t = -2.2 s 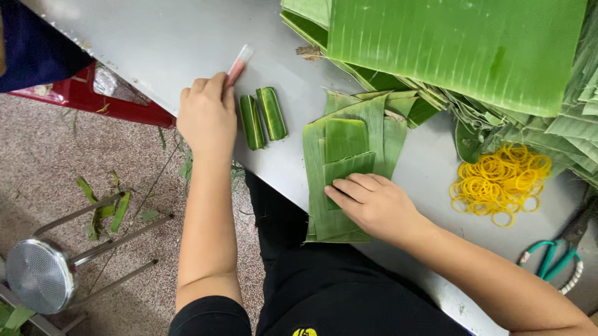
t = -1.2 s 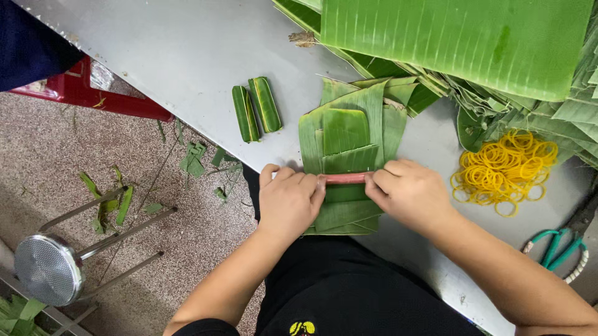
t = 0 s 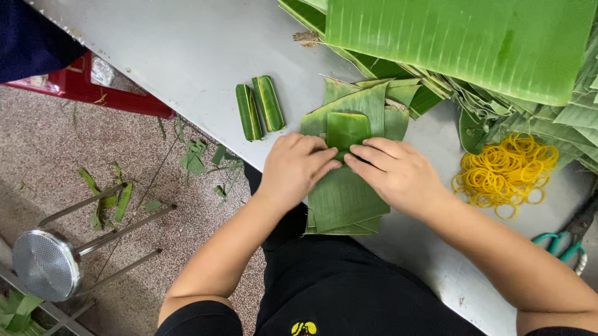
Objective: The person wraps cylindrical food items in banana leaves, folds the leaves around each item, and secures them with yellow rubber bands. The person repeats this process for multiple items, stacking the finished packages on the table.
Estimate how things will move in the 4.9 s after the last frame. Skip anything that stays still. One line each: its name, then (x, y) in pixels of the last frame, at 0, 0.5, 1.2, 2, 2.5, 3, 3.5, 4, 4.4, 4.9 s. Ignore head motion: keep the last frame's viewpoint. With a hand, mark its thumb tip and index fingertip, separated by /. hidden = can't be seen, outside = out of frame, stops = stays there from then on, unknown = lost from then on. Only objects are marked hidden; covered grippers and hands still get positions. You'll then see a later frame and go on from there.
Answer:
small dark green banana leaf piece: (347, 136) (346, 171) (353, 172) (347, 157) hidden hidden hidden hidden hidden hidden
banana leaf outer wrapper: (344, 179) (344, 179) (356, 152) (353, 147) (353, 154) (351, 188) (404, 213) (404, 208) (417, 237) (430, 228)
left hand: (336, 173)/(337, 156) (337, 234)/(344, 215) (343, 196)/(341, 183) (343, 168)/(343, 144) (348, 163)/(337, 133) (361, 177)/(350, 160) (363, 223)/(376, 153) (377, 218)/(373, 162) (366, 217)/(395, 184) (375, 233)/(374, 175)
right hand: (368, 174)/(352, 156) (362, 202)/(348, 184) (360, 202)/(354, 183) (359, 170)/(354, 149) (365, 162)/(367, 125) (364, 202)/(363, 167) (383, 225)/(405, 156) (379, 222)/(377, 179) (378, 223)/(375, 207) (393, 218)/(389, 183)

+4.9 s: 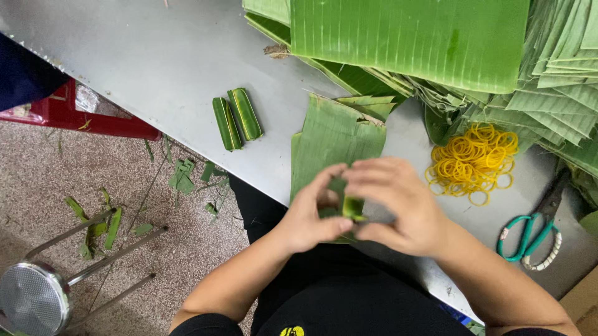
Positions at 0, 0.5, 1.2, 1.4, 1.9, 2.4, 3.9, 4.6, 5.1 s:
banana leaf outer wrapper: (353, 205) (366, 199) (376, 211) (370, 203) (369, 210) (345, 216) (359, 200) (351, 231) (231, 114)
yellow rubber band: hidden hidden hidden hidden (499, 131) (365, 182) (386, 192) (373, 223) hidden
left hand: (353, 228)/(351, 174) (351, 218)/(369, 180) (373, 238)/(371, 181) (367, 233)/(363, 176) (365, 241)/(360, 173) (335, 261)/(348, 171) (374, 228)/(349, 167) (332, 267)/(361, 186) (246, 161)/(243, 119)
right hand: (369, 212)/(361, 178) (379, 191)/(366, 181) (390, 180)/(363, 179) (434, 160)/(433, 155) (500, 143)/(503, 140) (377, 186)/(373, 176) (377, 208)/(356, 172) (380, 201)/(366, 208) (375, 79)/(352, 80)

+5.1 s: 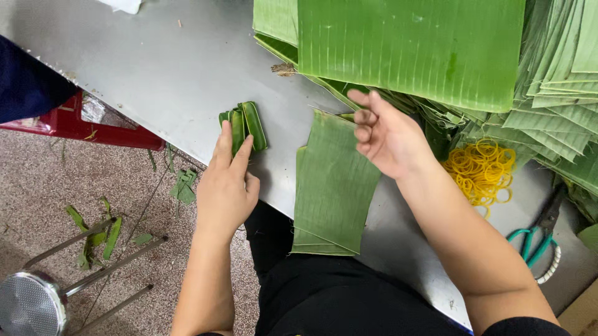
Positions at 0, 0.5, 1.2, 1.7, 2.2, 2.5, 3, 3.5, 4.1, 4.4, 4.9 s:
large glossy banana leaf sheet: (409, 49) (364, 66) (312, 90) (183, 81) (187, 82) (312, 114) (333, 154) (348, 181) (337, 170) (362, 194) (335, 235)
left hand: (249, 174)/(248, 133) (254, 128)/(300, 117) (247, 125)/(254, 111) (203, 129)/(218, 156) (206, 116)/(217, 104) (294, 146)/(292, 133) (324, 177)/(332, 161) (284, 140)/(301, 133) (346, 212)/(362, 195) (356, 235)/(368, 214) (334, 183)/(358, 181)
right hand: (377, 97)/(354, 96) (381, 134)/(377, 148) (398, 147)/(393, 180) (413, 170)/(408, 219) (477, 163)/(473, 186) (388, 233)/(375, 197) (360, 183)/(355, 155) (417, 258)/(392, 239) (348, 183)/(368, 146) (368, 195)/(367, 166) (362, 253)/(349, 220)

